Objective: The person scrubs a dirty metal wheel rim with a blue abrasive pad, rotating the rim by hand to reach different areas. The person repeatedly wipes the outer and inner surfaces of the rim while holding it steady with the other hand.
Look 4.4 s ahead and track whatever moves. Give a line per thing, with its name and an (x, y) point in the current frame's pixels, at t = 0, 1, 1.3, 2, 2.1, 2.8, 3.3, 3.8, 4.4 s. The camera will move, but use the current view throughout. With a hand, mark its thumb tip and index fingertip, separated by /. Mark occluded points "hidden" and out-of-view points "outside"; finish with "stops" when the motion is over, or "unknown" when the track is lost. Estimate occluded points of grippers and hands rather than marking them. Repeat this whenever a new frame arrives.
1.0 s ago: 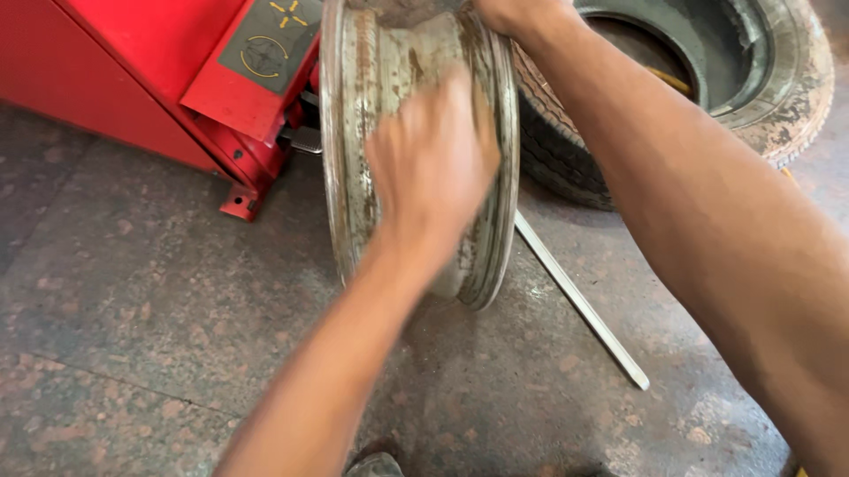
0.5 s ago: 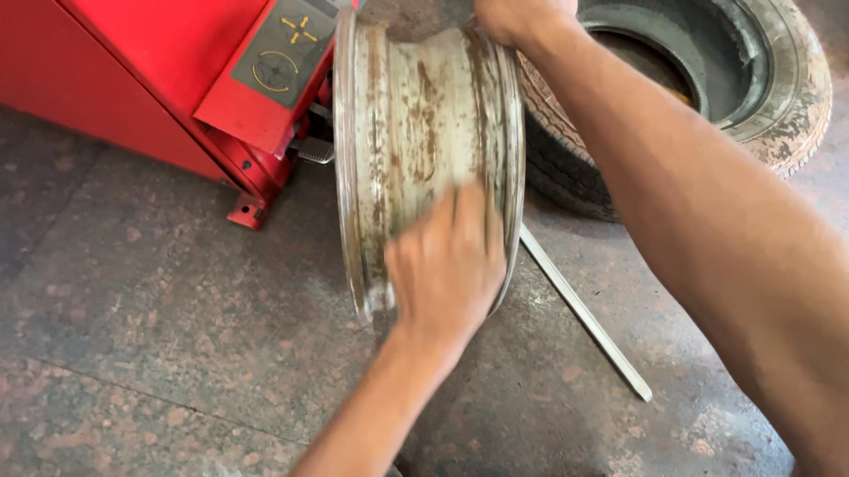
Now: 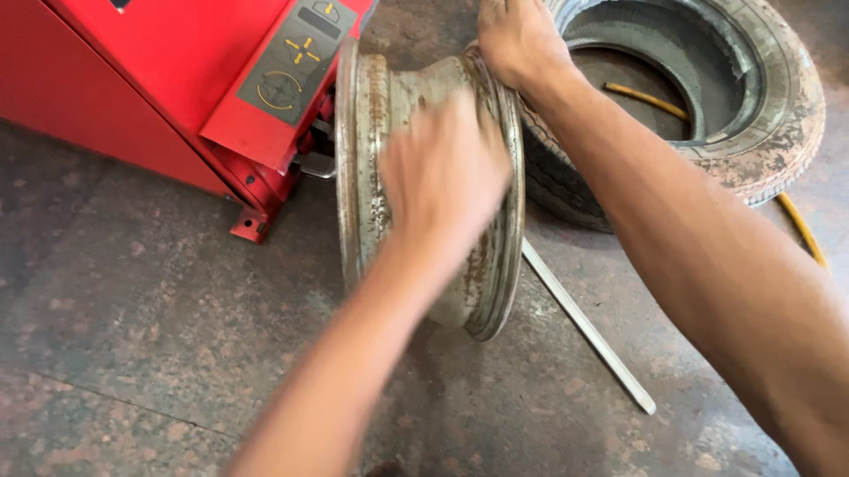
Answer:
dirty metal wheel rim: (430, 186) (420, 196) (427, 192) (435, 189) (431, 186) (438, 167) (444, 147) (459, 152) (450, 157)
blue abrasive pad: hidden hidden hidden hidden hidden hidden (447, 280) (488, 185) hidden
left hand: (478, 118)/(467, 135) (477, 159)/(465, 158) (477, 173)/(467, 172) (465, 151)/(463, 139) (459, 123)/(457, 115) (479, 175)/(475, 167) (453, 292)/(441, 301) (489, 189)/(476, 198) (488, 154)/(486, 143)
right hand: (482, 3)/outside (495, 26)/(489, 36) (493, 28)/(492, 29) (473, 6)/outside (467, 3)/(479, 2) unknown

